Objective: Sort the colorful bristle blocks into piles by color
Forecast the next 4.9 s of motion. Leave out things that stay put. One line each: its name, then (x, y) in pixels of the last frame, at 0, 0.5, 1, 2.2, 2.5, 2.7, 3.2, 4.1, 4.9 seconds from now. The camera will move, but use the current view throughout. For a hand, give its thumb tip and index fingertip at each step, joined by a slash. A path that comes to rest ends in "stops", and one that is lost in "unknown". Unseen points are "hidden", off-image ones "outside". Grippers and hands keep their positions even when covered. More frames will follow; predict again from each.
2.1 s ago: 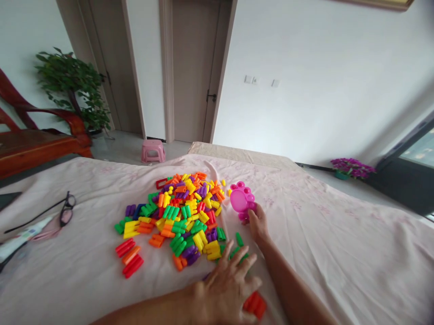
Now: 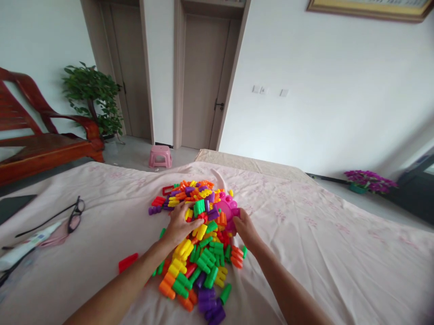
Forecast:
pink paw-shaped plastic lid: (229, 196) (217, 191) hidden (220, 190) (244, 205) (240, 212) (231, 215) (250, 223) (247, 227)
pile of colorful plastic blocks: (197, 237) (194, 239) (193, 230) (195, 238) (195, 241) (195, 244) (201, 237) (200, 236) (198, 224)
left hand: (199, 218)/(195, 205) (185, 196)/(186, 186) (173, 202)/(169, 190) (179, 210)/(181, 195) (152, 284)/(150, 232) (167, 296)/(165, 246) (196, 255)/(209, 233) (201, 301)/(213, 267) (222, 226)/(229, 220)

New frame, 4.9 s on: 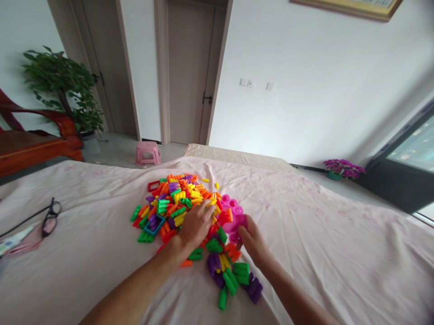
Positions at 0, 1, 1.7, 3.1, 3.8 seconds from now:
pink paw-shaped plastic lid: (232, 215) (224, 213) (222, 193) (221, 208) (223, 210)
pile of colorful plastic blocks: (186, 217) (179, 212) (170, 209) (164, 216) (164, 209)
left hand: (208, 216)/(215, 210) (210, 241)/(212, 235) (209, 225)/(214, 210) (224, 274)/(226, 263) (194, 254)/(205, 246)
right hand: (237, 228)/(236, 225) (232, 220)/(229, 218) (232, 204)/(229, 199) (231, 215)/(230, 206) (233, 220)/(233, 209)

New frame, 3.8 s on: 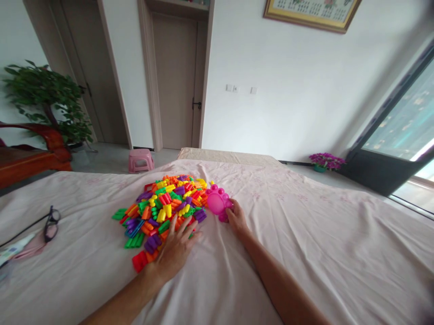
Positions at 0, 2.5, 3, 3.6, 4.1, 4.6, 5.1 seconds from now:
pink paw-shaped plastic lid: (217, 202) (217, 227) (217, 227) (217, 227) (217, 227) (217, 227) (215, 236)
pile of colorful plastic blocks: (161, 209) (160, 207) (160, 207) (166, 207) (166, 218) (171, 226) (175, 228)

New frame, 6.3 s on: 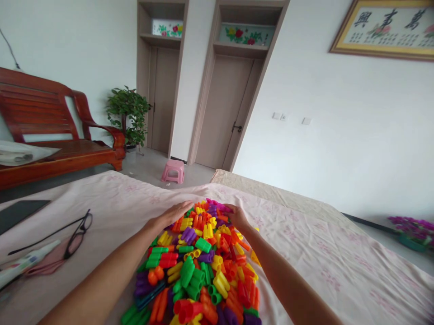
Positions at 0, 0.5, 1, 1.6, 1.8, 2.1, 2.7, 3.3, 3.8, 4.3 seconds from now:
pink paw-shaped plastic lid: hidden (196, 222) (250, 215) (250, 233) (242, 234) (226, 233) (225, 237) (199, 223) (257, 245) (271, 292)
pile of colorful plastic blocks: (197, 262) (181, 278) (180, 283) (180, 291) (179, 294) (187, 289) (187, 288) (187, 292) (182, 294) (185, 289)
left hand: (192, 204)/(193, 202) (181, 211)/(182, 220) (144, 226)/(153, 224) unknown

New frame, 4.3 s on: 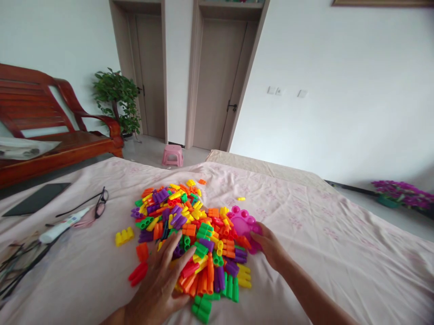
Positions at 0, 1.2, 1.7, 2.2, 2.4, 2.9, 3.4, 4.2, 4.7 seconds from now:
pink paw-shaped plastic lid: (243, 226) (229, 210) (255, 254) (245, 259) (237, 247) (240, 208) (235, 195) (195, 203) (203, 176)
pile of colorful plastic blocks: (189, 237) (181, 236) (181, 235) (177, 229) (174, 226) (171, 225) (171, 226) (165, 228) (166, 225)
left hand: (185, 286)/(193, 251) (164, 253)/(174, 237) (164, 305)/(180, 274) (222, 310)/(230, 285) (219, 276)/(222, 264) (185, 207)/(189, 201) (165, 188)/(166, 187) (146, 194)/(149, 192) (142, 192)/(148, 188)
right hand: (249, 231)/(249, 227) (233, 214)/(233, 210) (263, 255)/(259, 247) (252, 263)/(248, 254) (236, 250)/(236, 249) (244, 213)/(244, 210) (242, 202)/(239, 196) (205, 208)/(199, 200) (209, 179)/(205, 175)

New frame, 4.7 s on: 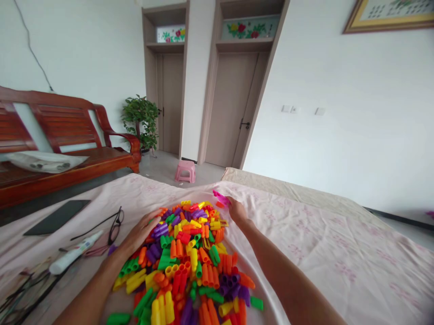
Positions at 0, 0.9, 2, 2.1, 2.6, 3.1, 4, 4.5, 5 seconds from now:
pink paw-shaped plastic lid: (222, 200) (197, 198) (234, 218) (226, 222) (215, 221) (231, 222) (244, 237) stops
pile of colorful plastic blocks: (182, 260) (181, 264) (186, 279) (188, 278) (191, 283) (195, 285) (198, 279) (188, 275) (184, 268)
left hand: (159, 218)/(164, 211) (160, 218)/(164, 210) (134, 261)/(140, 248) (142, 262)/(147, 246) (181, 224)/(183, 220) (177, 288)/(186, 247) (169, 257)/(185, 243) outside outside/(245, 317)
right hand: (229, 204)/(224, 199) (204, 203)/(198, 200) (243, 225)/(237, 218) (235, 232)/(228, 225) (215, 231)/(216, 232) (234, 228)/(233, 223) (249, 244)/(248, 244) stops

